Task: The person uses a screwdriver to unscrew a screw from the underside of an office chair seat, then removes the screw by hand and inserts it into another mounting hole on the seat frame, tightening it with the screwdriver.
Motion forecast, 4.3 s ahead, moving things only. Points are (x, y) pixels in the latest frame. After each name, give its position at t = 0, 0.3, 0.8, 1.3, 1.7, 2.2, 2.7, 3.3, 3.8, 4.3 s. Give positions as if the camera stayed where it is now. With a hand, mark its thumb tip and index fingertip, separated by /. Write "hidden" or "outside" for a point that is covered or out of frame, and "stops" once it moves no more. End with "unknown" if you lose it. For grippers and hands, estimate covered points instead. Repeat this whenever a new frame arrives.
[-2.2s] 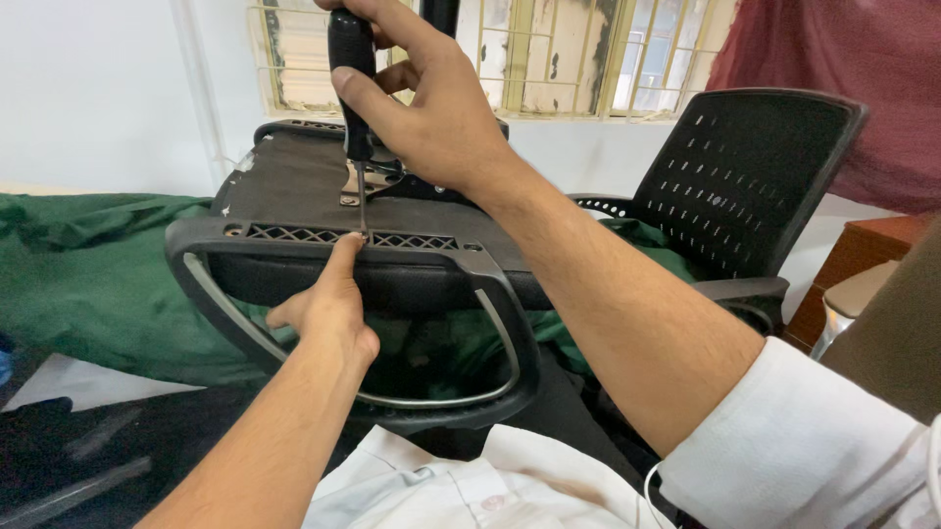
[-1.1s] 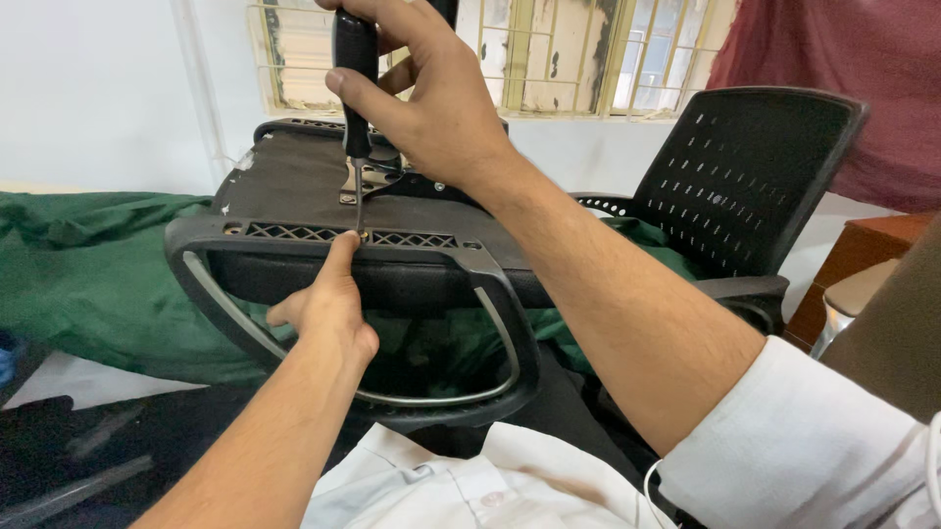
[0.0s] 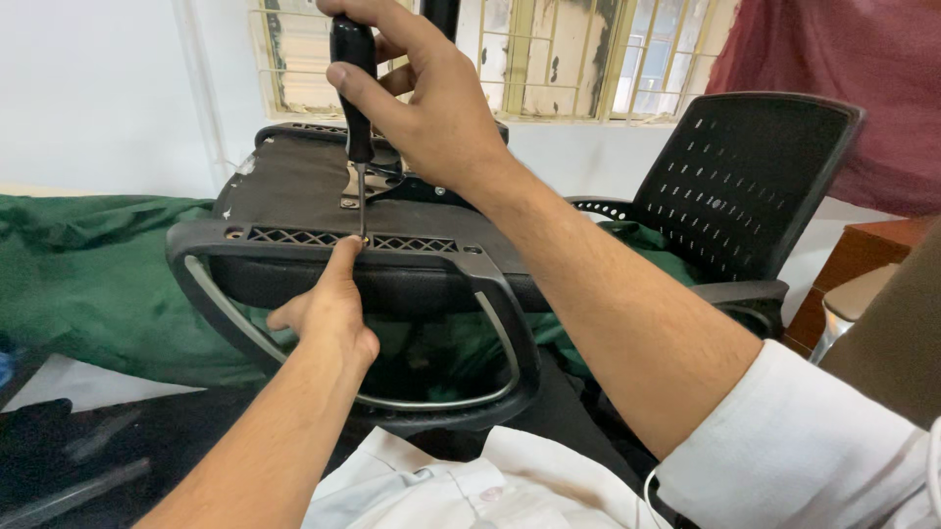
right hand: (335, 76)/(325, 2) (369, 72)/(349, 8) (334, 73)/(317, 9) (325, 82)/(315, 7) (355, 66)/(338, 4) (357, 71)/(341, 26) (331, 85)/(333, 26) (325, 82)/(329, 34) (343, 62)/(329, 25) (321, 80)/(329, 42)

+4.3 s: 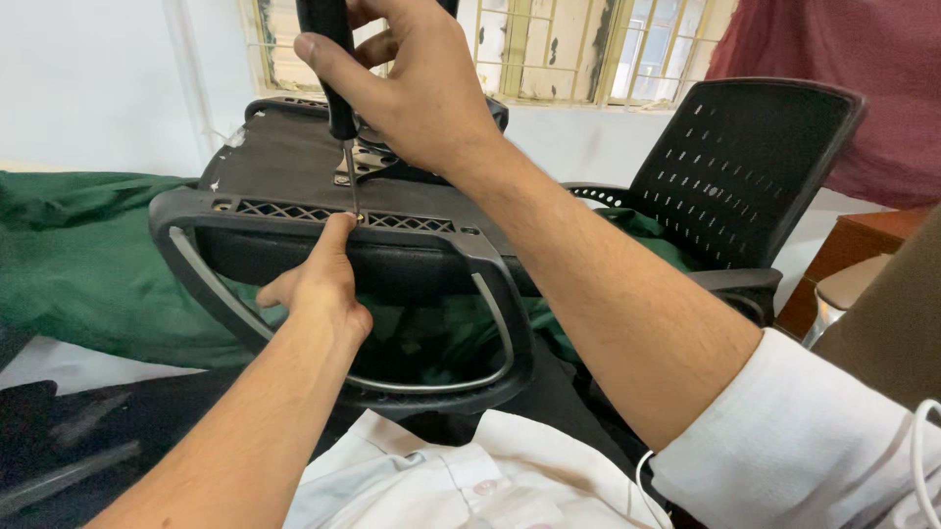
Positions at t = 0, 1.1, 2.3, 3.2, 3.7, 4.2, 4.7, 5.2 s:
black-handled screwdriver: (340, 103) (341, 104) (353, 99) (343, 102) (350, 102) (351, 103) (359, 103) (360, 105)
right hand: (308, 51)/(317, 11) (322, 68)/(327, 14) (340, 70)/outside (316, 54)/outside (336, 54)/outside (348, 52)/outside (348, 46)/outside (342, 56)/outside

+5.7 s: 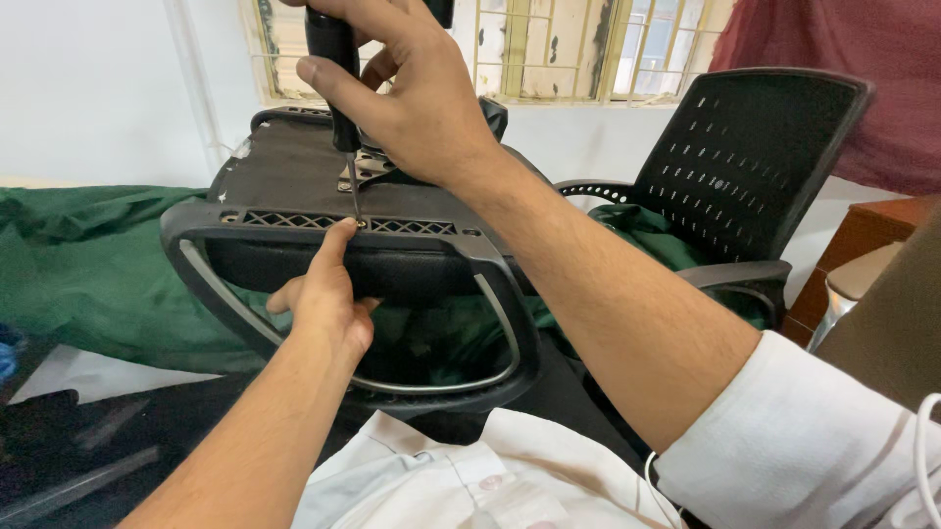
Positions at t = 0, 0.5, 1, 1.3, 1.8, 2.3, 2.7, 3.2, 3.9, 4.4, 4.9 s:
black-handled screwdriver: (343, 115) (346, 113) (348, 111) (348, 113) (357, 113) (353, 113) (346, 116) (348, 114) (365, 112) (353, 116) (361, 114)
right hand: (312, 74)/(302, 10) (327, 59)/outside (335, 56)/outside (324, 63)/(328, 5) (340, 64)/(337, 5) (329, 67)/outside (318, 79)/(316, 6) (329, 57)/(327, 2) (344, 72)/(342, 2) (334, 81)/(328, 11) (335, 69)/outside

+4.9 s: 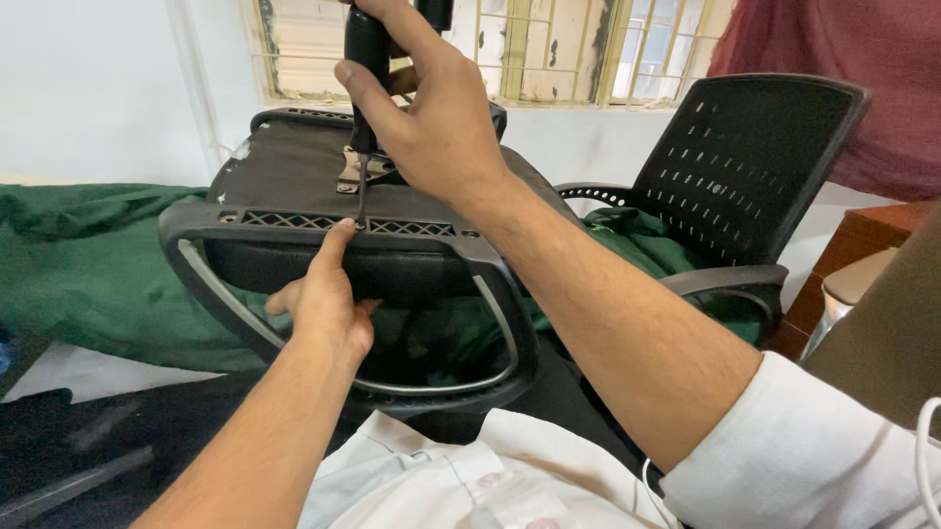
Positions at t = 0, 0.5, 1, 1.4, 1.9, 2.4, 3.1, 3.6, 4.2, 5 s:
right hand: (340, 70)/outside (373, 67)/outside (342, 72)/outside (362, 65)/(367, 1) (368, 55)/outside (345, 55)/(350, 0) (349, 46)/(343, 4) (361, 52)/(346, 1) (370, 47)/(344, 4) (361, 44)/outside

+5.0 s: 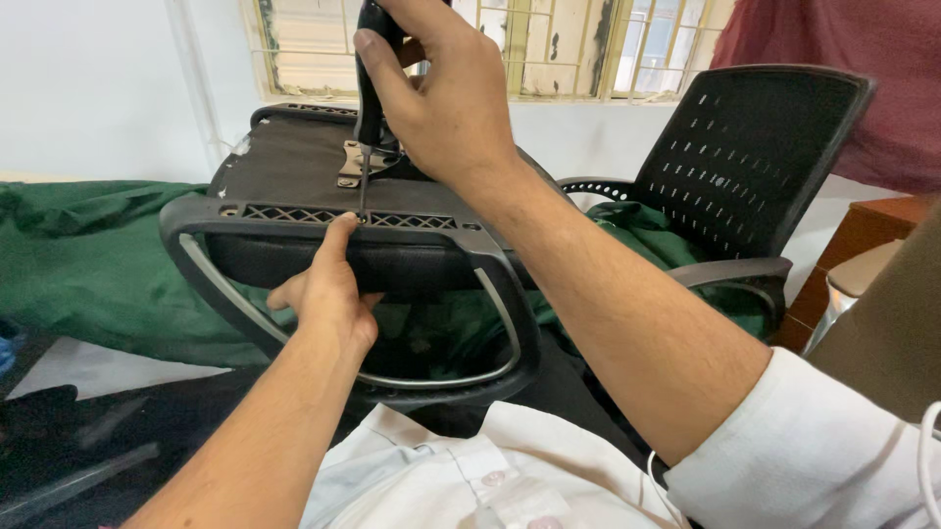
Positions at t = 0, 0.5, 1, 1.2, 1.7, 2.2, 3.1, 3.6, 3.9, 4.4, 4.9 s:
left hand: (352, 219)/(284, 291) (350, 216)/(284, 284) (347, 219)/(276, 299) stops
right hand: (360, 32)/outside (364, 40)/outside (355, 48)/outside (369, 50)/(363, 5) (367, 45)/outside (367, 54)/outside (329, 70)/(337, 3) (340, 69)/outside (365, 47)/outside (355, 41)/outside (349, 50)/outside

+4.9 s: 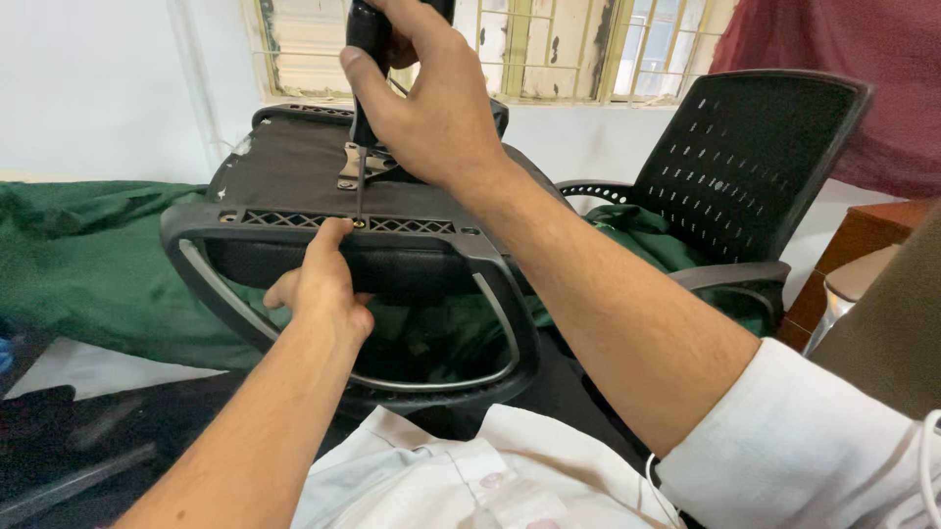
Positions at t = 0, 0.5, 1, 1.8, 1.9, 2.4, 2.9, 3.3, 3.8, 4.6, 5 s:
left hand: (347, 225)/(277, 304) (349, 223)/(279, 300) (346, 224)/(274, 308) (344, 223)/(286, 289) (343, 222)/(282, 294) (344, 222)/(284, 290) (347, 224)/(274, 307) (347, 225)/(276, 305) (346, 224)/(290, 288) (346, 224)/(278, 304) (348, 224)/(280, 302)
right hand: (348, 53)/(352, 1) (350, 54)/outside (360, 77)/(370, 15) (377, 65)/outside (369, 64)/outside (360, 64)/outside (371, 73)/(369, 7) (362, 62)/outside (373, 63)/outside (364, 43)/outside (351, 37)/outside

